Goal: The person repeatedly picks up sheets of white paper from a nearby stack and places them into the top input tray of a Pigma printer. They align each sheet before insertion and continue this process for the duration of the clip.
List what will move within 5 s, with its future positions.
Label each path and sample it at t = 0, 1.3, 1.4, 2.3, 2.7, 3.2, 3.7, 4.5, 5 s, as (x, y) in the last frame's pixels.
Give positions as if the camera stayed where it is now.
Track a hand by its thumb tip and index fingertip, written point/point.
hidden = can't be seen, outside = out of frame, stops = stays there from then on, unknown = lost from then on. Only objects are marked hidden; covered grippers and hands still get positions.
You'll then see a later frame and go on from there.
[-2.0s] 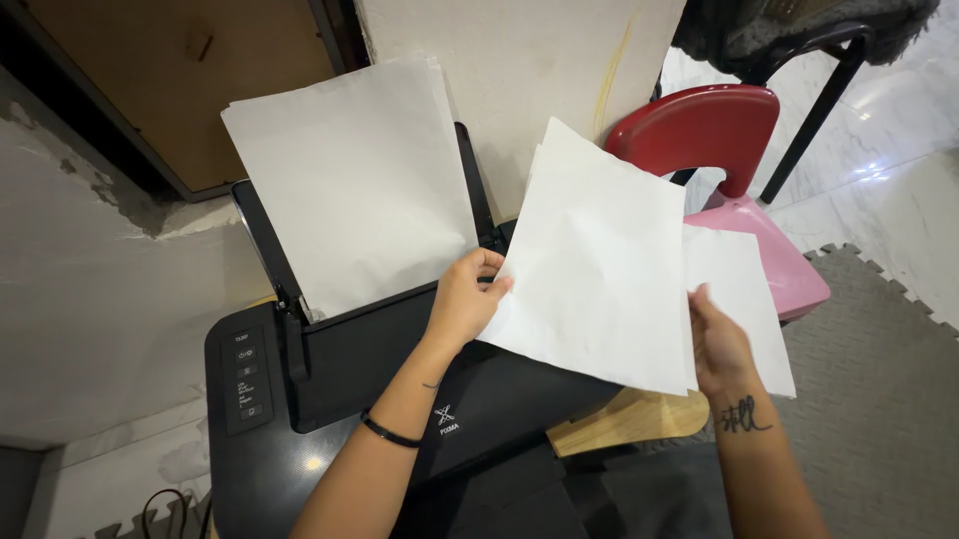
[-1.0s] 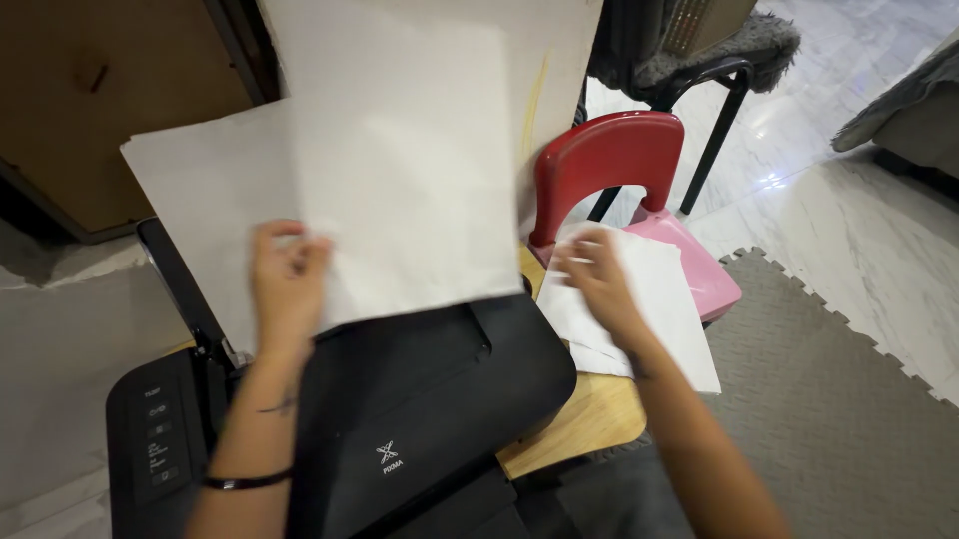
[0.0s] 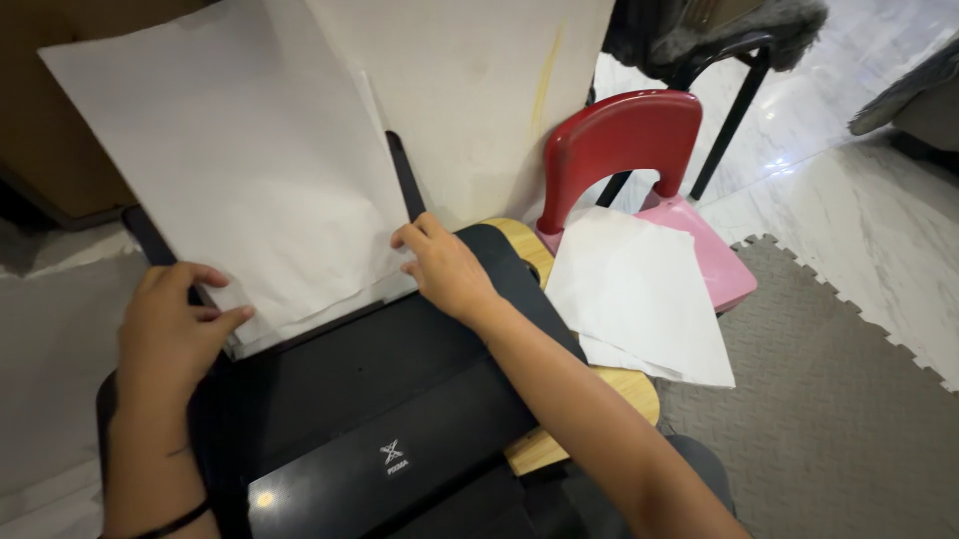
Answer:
white paper sheet: (247, 177) (271, 212) (271, 213) (292, 213) (292, 213) (292, 213) (292, 213) hidden hidden
white paper sheet: (637, 292) (637, 292) (637, 292) (637, 292) (644, 295) (413, 223) (333, 223) (257, 174) (267, 197)
left hand: (252, 314)/(224, 288) (215, 322)/(208, 321) (217, 324)/(207, 321) (496, 380)/(498, 352) (479, 365)/(477, 333) (302, 269)/(280, 269) (269, 290)/(263, 261) (209, 276)/(181, 255) (242, 311)/(211, 274)
right hand: (405, 271)/(399, 246) (405, 250)/(413, 241) (408, 251)/(409, 243) (585, 350)/(593, 310) (596, 293)/(596, 292) (359, 292)/(339, 277) (318, 338)/(284, 326) (393, 236)/(413, 211) (393, 246)/(411, 243)

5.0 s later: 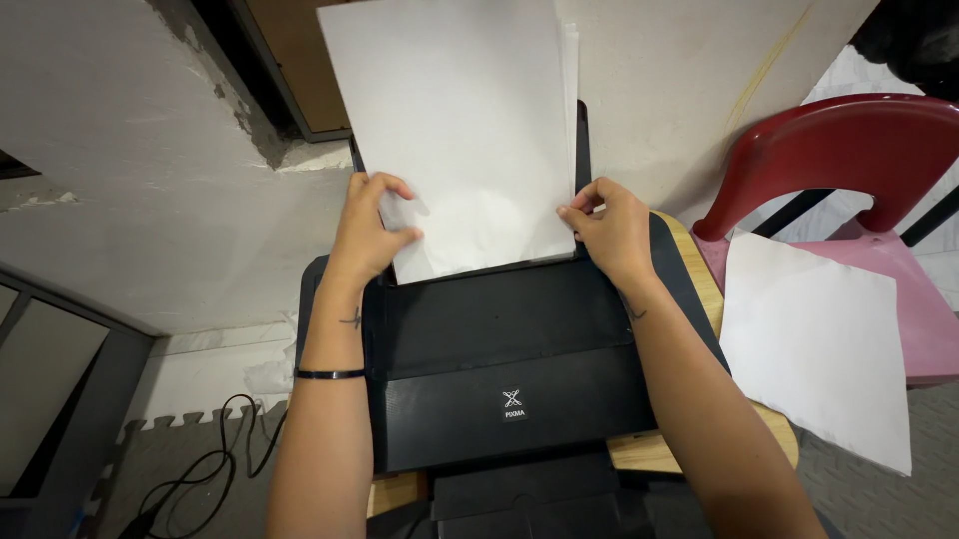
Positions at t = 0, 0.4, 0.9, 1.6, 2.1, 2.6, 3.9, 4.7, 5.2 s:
white paper sheet: (465, 138) (466, 110) (474, 124) (467, 136) (467, 131) (471, 142) stops
left hand: (417, 235)/(404, 197) (420, 227)/(404, 194) (416, 257)/(412, 213) (400, 231)/(386, 230) (398, 225)/(372, 219) (407, 246)/(371, 222) (376, 192)/(372, 168) (384, 205)/(363, 172) (403, 222)/(390, 196)
right hand: (559, 209)/(577, 210) (557, 212)/(579, 204) (555, 221)/(583, 203) (557, 215)/(582, 197) (505, 267)/(474, 245) (498, 254)/(471, 239) (563, 197)/(601, 138) (565, 199)/(607, 141) (566, 195)/(575, 161)

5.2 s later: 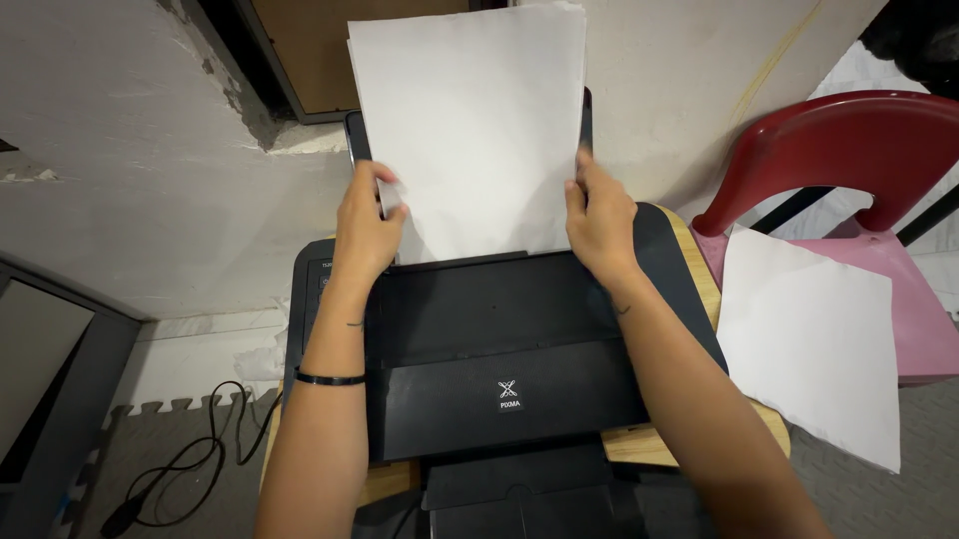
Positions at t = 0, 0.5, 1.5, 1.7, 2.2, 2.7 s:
white paper sheet: (809, 338) (809, 338) (809, 338) (820, 345) (820, 342) (556, 178)
left hand: (402, 211)/(390, 184) (439, 235)/(427, 203) (653, 383)/(659, 351) (652, 382)/(658, 351) (641, 360)/(649, 332) (471, 201)/(470, 181)
right hand: (568, 187)/(579, 154) (659, 217)/(661, 198) (734, 386)/(760, 354) (736, 385)/(760, 357) (809, 327)/(813, 323) (482, 260)/(471, 245)

